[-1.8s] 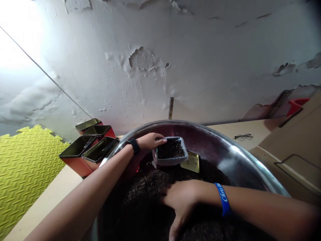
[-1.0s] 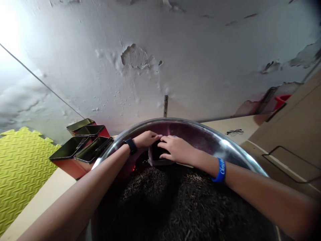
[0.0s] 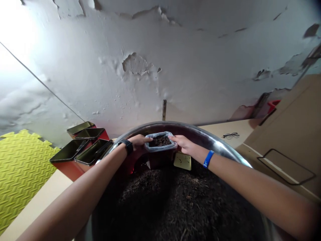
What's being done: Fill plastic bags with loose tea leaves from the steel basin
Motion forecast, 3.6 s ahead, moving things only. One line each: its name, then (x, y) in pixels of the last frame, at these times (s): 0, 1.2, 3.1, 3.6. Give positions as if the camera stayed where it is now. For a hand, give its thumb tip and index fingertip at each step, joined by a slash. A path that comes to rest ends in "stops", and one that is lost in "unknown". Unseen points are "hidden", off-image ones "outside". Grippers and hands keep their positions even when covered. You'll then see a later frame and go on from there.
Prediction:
gold tin lid: (183, 161) (183, 161) (180, 158) (168, 140)
clear plastic liner bag: (161, 141) (161, 134) (160, 143) (160, 142)
left hand: (154, 139)/(150, 144) (153, 133)/(152, 132) (152, 141)/(160, 142) (154, 138)/(158, 136)
right hand: (168, 136)/(169, 139) (172, 133)/(171, 127) (178, 140)/(178, 136) (169, 130)/(167, 125)

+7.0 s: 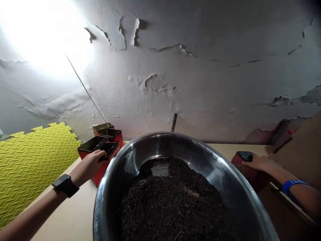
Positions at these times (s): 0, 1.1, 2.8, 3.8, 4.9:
red tea tin: (106, 161) hidden (166, 155) (169, 159) (168, 161)
gold tin lid: (109, 149) hidden (192, 164) stops

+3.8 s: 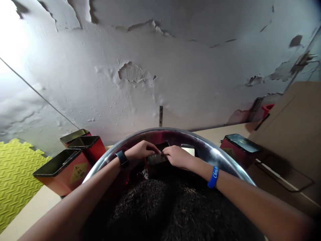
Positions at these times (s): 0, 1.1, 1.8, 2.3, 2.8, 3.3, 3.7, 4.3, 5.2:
clear plastic liner bag: (157, 157) (160, 152) (160, 153) (161, 147) (158, 145) (159, 155) (158, 153) (159, 149) (159, 152)
left hand: (152, 153)/(160, 153) (157, 152)/(158, 152) (154, 149)/(152, 150) (146, 144)/(147, 143) (148, 138)/(149, 138) (155, 146)/(153, 146) (149, 144)/(146, 145) (149, 140)/(149, 145) (144, 156)/(145, 156)
right hand: (169, 155)/(162, 157) (161, 152)/(163, 148) (170, 146)/(168, 146) (168, 144)/(167, 140) (162, 142)/(165, 143) (168, 154)/(164, 155) (163, 148)/(161, 147) (169, 140)/(171, 146) unknown

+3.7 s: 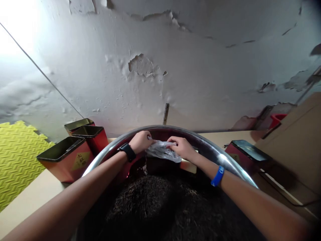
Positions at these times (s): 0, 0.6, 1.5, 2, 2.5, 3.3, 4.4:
red tea tin: (162, 163) (162, 163) (162, 163) (162, 163) (162, 163) (166, 157) (162, 156)
clear plastic liner bag: (163, 151) (164, 147) (163, 150) (165, 144) (164, 146) (166, 141) (163, 143)
left hand: (155, 141)/(152, 141) (155, 137)/(154, 141) (147, 152)/(148, 152) (153, 146)/(153, 144) unknown
right hand: (169, 146)/(167, 145) (175, 138)/(176, 145) unknown

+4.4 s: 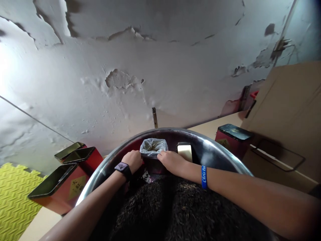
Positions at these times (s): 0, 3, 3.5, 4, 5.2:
red tea tin: (154, 160) (162, 171) (161, 165) (165, 169) (164, 170)
clear plastic liner bag: (153, 147) (164, 162) (161, 161) (165, 164) (164, 166)
left hand: (141, 157)/(139, 160) (157, 162)/(162, 156) (148, 156)/(153, 151) (153, 160)/(161, 151) (153, 160)/(160, 154)

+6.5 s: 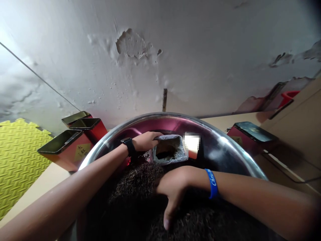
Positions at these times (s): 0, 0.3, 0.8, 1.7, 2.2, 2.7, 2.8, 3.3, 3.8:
clear plastic liner bag: (170, 149) (170, 149) (166, 145) (169, 149) (167, 141) (168, 144) (169, 149) stops
right hand: (171, 233)/(159, 207) (171, 231)/(164, 214) (166, 151)/(165, 150) (159, 238)/(152, 210) (152, 163)/(154, 156) (150, 180)/(152, 177) (160, 212)/(157, 196) outside/(171, 218) (170, 236)/(140, 216)

